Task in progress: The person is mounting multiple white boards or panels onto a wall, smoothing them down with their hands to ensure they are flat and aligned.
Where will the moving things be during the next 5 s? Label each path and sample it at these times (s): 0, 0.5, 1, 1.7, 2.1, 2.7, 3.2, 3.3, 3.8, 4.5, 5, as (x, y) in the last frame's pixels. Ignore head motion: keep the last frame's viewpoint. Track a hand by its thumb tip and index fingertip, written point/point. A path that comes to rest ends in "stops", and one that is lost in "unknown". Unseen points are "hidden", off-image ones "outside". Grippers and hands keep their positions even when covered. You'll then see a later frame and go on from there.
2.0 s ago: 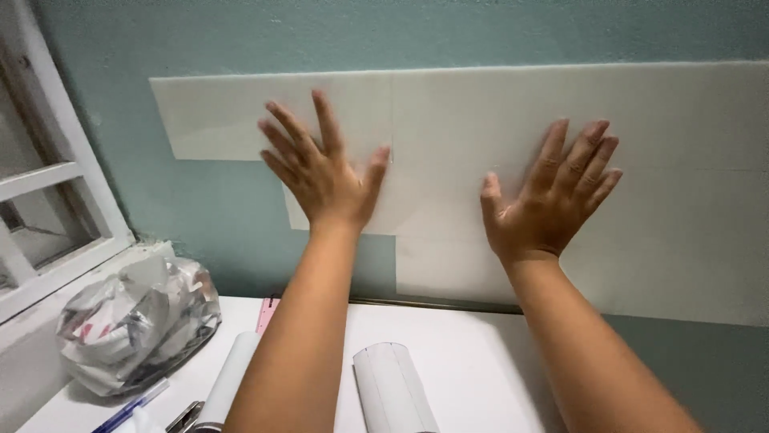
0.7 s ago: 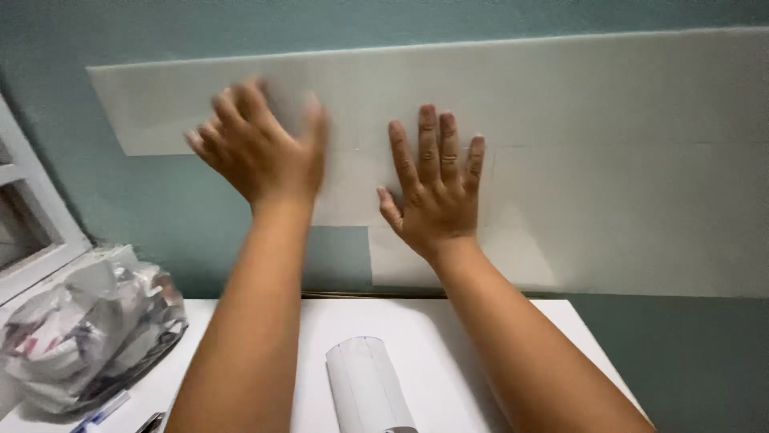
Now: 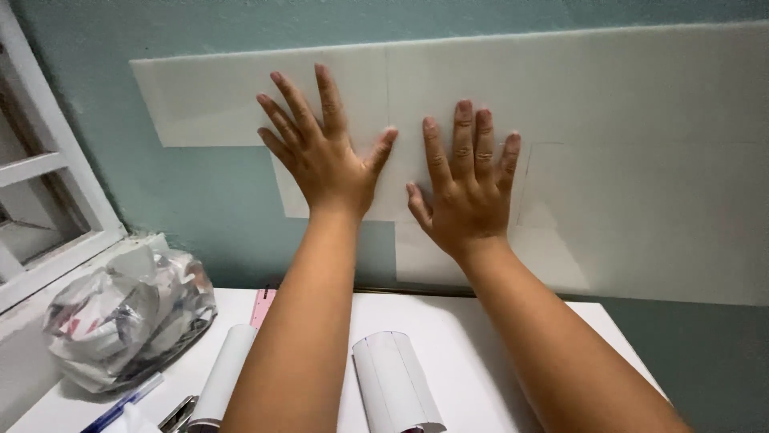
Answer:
white paper roll with red lettering and ruled lines: (395, 382) (395, 382) (395, 382) (395, 382) (395, 382) (395, 382) (395, 382) (395, 382) (390, 403) outside (392, 411)
left hand: (402, 128)/(320, 72) (386, 143)/(332, 90) (389, 139)/(327, 84) (387, 158)/(321, 92) (347, 145)/(257, 96) (346, 180)/(294, 128) (358, 283)/(330, 233) (379, 336)/(357, 285) outside/(374, 416) outside/(394, 392) outside/(369, 412)
right hand: (410, 177)/(428, 121) (388, 137)/(424, 53) (423, 172)/(455, 106) (452, 172)/(460, 109) (452, 174)/(460, 110) (444, 176)/(461, 111) (449, 289)/(460, 253) (441, 321)/(456, 287) outside/(432, 409) (418, 411)/(422, 399) (426, 374)/(424, 372)

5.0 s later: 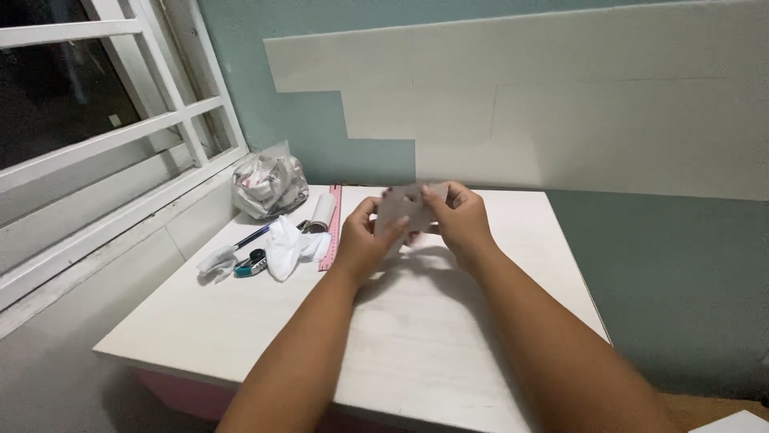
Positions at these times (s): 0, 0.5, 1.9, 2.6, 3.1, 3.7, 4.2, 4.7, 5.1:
white paper roll with red lettering and ruled lines: (406, 210) (396, 214) (405, 228) (405, 220) (405, 224) (431, 202) (441, 185) (440, 180) (438, 192)
white paper roll: (322, 213) (322, 213) (322, 213) (322, 213) (322, 213) (325, 203) (355, 179) (375, 199) (376, 201)
left hand: (414, 221)/(395, 210) (414, 226)/(377, 206) (398, 227)/(390, 209) (400, 228)/(386, 198) (404, 231)/(393, 211) (329, 220)/(331, 208) (338, 202)/(329, 177) (350, 212)/(357, 189) (351, 212)/(357, 192)
right hand: (424, 192)/(424, 199) (404, 219)/(411, 204) (428, 221)/(417, 199) (417, 220)/(418, 206) (427, 224)/(416, 203) (448, 207)/(452, 193) (456, 194)/(463, 182) (454, 189)/(460, 173) (452, 198)/(456, 182)

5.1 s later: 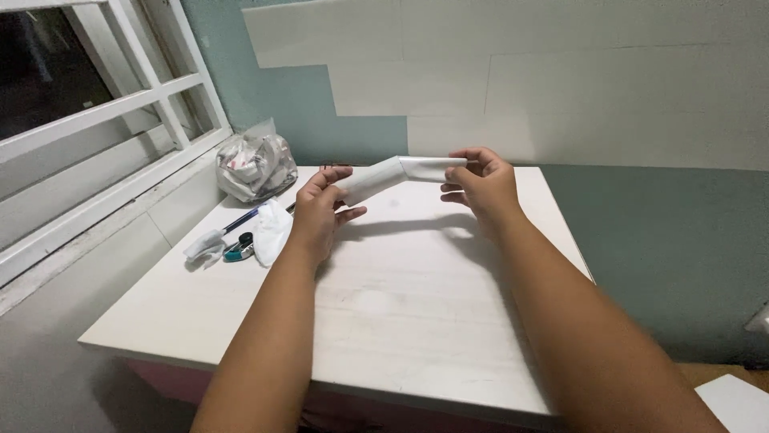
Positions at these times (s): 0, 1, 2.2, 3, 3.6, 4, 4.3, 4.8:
white paper roll with red lettering and ruled lines: (434, 168) (434, 172) (430, 172) (433, 169) (422, 178) (420, 178) (442, 176) (398, 182)
white paper roll: (369, 180) (366, 191) (359, 182) (361, 182) (356, 179) (352, 181) (386, 228) (386, 228)
left hand: (344, 193)/(350, 172) (366, 179)/(353, 175) (354, 175)/(347, 170) (348, 174)/(346, 170) (341, 173)/(343, 172) (340, 173)/(342, 175) (385, 200)/(360, 176) (388, 187)/(386, 171)
right hand: (449, 174)/(452, 158) (433, 175)/(440, 153) (452, 154)/(446, 163) (452, 156)/(448, 154) (435, 170)/(433, 160) (431, 165)/(429, 162) (454, 157)/(446, 159) (428, 163)/(425, 162)

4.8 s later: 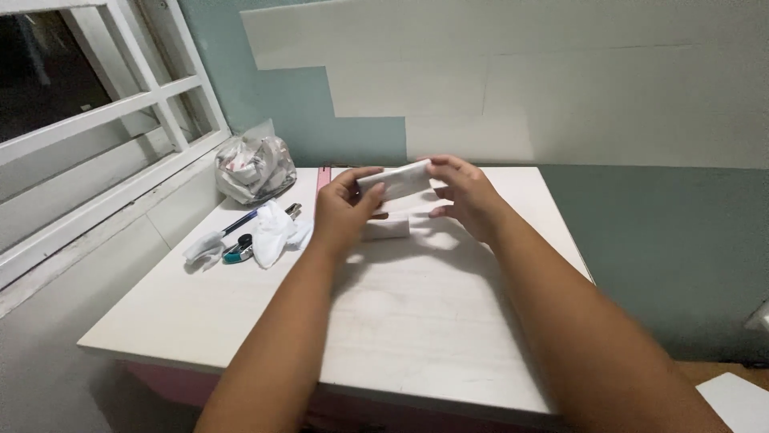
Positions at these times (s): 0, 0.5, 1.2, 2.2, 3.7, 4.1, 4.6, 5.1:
white paper roll with red lettering and ruled lines: (395, 183) (398, 202) (399, 232) (394, 239) (402, 236) (400, 234) (396, 221) (398, 212)
left hand: (386, 187)/(383, 172) (392, 197)/(382, 180) (403, 200)/(389, 180) (396, 192)/(385, 183) (390, 192)/(380, 173) (387, 191)/(377, 173) (385, 195)/(378, 174) (389, 199)/(379, 175)
right hand: (425, 164)/(422, 163) (408, 187)/(414, 184) (404, 194)/(404, 190) (401, 203)/(401, 183) (411, 197)/(406, 186) stops

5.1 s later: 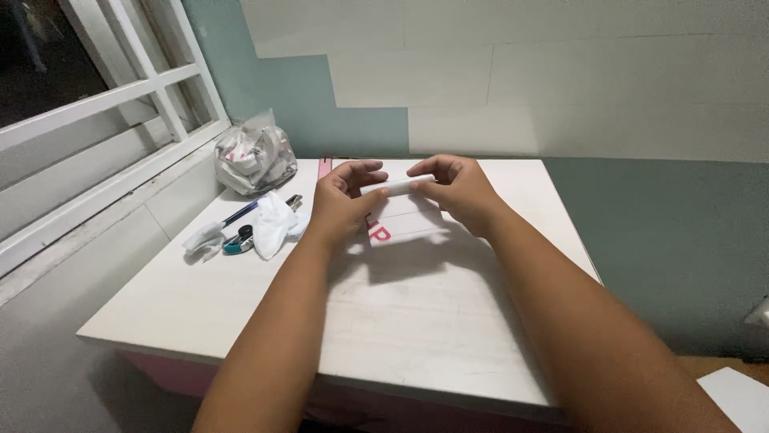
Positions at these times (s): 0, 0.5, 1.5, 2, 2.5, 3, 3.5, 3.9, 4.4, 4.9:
white paper roll with red lettering and ruled lines: (401, 204) (401, 197) (399, 186) (398, 187) (391, 186) (425, 179) (421, 155) (424, 153) (421, 165) (417, 173)
white paper roll: hidden (385, 220) (385, 220) (385, 220) (385, 220) (385, 219) (366, 179) (371, 178) (370, 178) (377, 183)
left hand: (392, 191)/(382, 166) (392, 187)/(380, 166) (387, 186)/(377, 167) (386, 187)/(380, 169) (389, 196)/(380, 170) (388, 234)/(386, 205) (376, 195)/(367, 171) (380, 194)/(368, 169) (381, 192)/(369, 166) (380, 201)/(374, 173)
right hand: (412, 190)/(411, 175) (413, 187)/(413, 173) (412, 185)/(412, 173) (415, 188)/(413, 174) (411, 175)/(414, 165) (451, 172)/(448, 172) (447, 150)/(444, 154) (451, 146)/(448, 152) (446, 162)/(441, 168) (433, 171)/(430, 163)

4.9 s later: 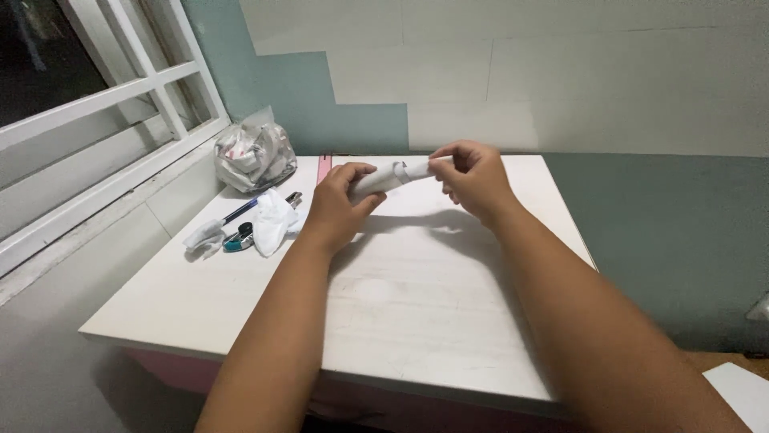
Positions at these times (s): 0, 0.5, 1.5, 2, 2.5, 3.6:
white paper roll: (377, 179) (384, 178) (392, 186) (386, 196) (385, 197) (398, 182)
left hand: (380, 197)/(374, 169) (380, 199)/(377, 169) (423, 203)/(405, 179) (404, 211)/(396, 181) (407, 207)/(389, 175) (398, 194)/(386, 170)
right hand: (433, 166)/(430, 159) (421, 149)/(420, 134) (392, 184)/(396, 169) (402, 193)/(397, 165) (407, 186)/(405, 164) (453, 159)/(452, 155)

